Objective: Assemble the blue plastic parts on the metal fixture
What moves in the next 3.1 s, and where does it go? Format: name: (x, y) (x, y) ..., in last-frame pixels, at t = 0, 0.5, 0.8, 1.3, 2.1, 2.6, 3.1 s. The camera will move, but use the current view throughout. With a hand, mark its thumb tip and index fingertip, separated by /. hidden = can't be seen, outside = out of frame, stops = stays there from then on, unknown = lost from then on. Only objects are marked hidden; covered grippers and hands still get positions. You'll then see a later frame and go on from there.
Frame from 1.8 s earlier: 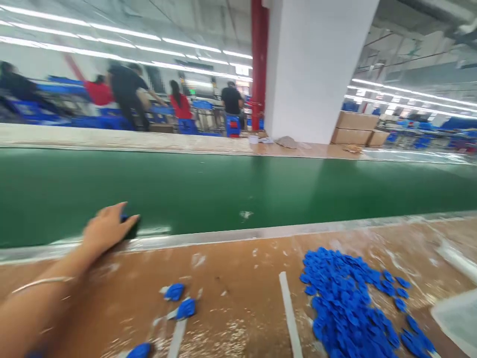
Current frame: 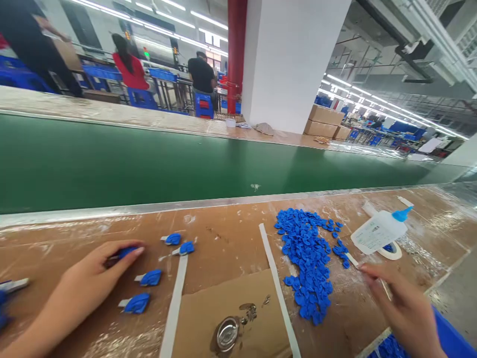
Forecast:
blue plastic part with white tip: (125, 253) (117, 275) (119, 275) (125, 276) (142, 336) outside outside
flat blue plastic cap: hidden hidden hidden hidden (231, 342) (221, 348) hidden
left hand: (138, 254)/(139, 250) (133, 276)/(146, 260) (136, 277)/(146, 263) (140, 277)/(140, 263) (162, 340)/(174, 310) outside/(180, 335) outside/(167, 348)
right hand: (367, 277)/(362, 270) (285, 277)/(278, 281) (282, 273)/(279, 275) (287, 286)/(277, 281) (252, 338)/(224, 330) (237, 350)/(217, 327) unknown

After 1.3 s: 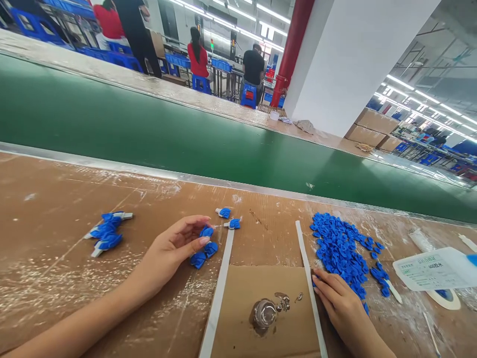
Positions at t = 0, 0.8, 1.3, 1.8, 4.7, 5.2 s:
blue plastic part with white tip: (206, 232) (221, 285) (223, 315) (207, 347) (155, 230) (155, 230)
blue plastic part with white tip: (198, 260) (198, 260) (198, 260) (198, 260) (226, 322) (221, 344)
left hand: (213, 236)/(208, 224) (230, 295)/(233, 273) (233, 332)/(237, 295) outside/(232, 303) (228, 351)/(236, 317) outside/(237, 323)
right hand: (321, 290)/(310, 281) (291, 325)/(273, 307) (280, 330)/(272, 303) unknown

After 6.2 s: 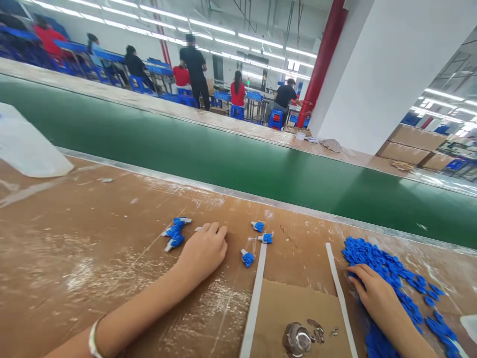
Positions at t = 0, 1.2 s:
blue plastic part with white tip: (247, 259) (262, 288)
left hand: (220, 237)/(223, 239) (264, 302)/(267, 280)
right hand: (354, 273)/(346, 271) (327, 331)/(317, 308)

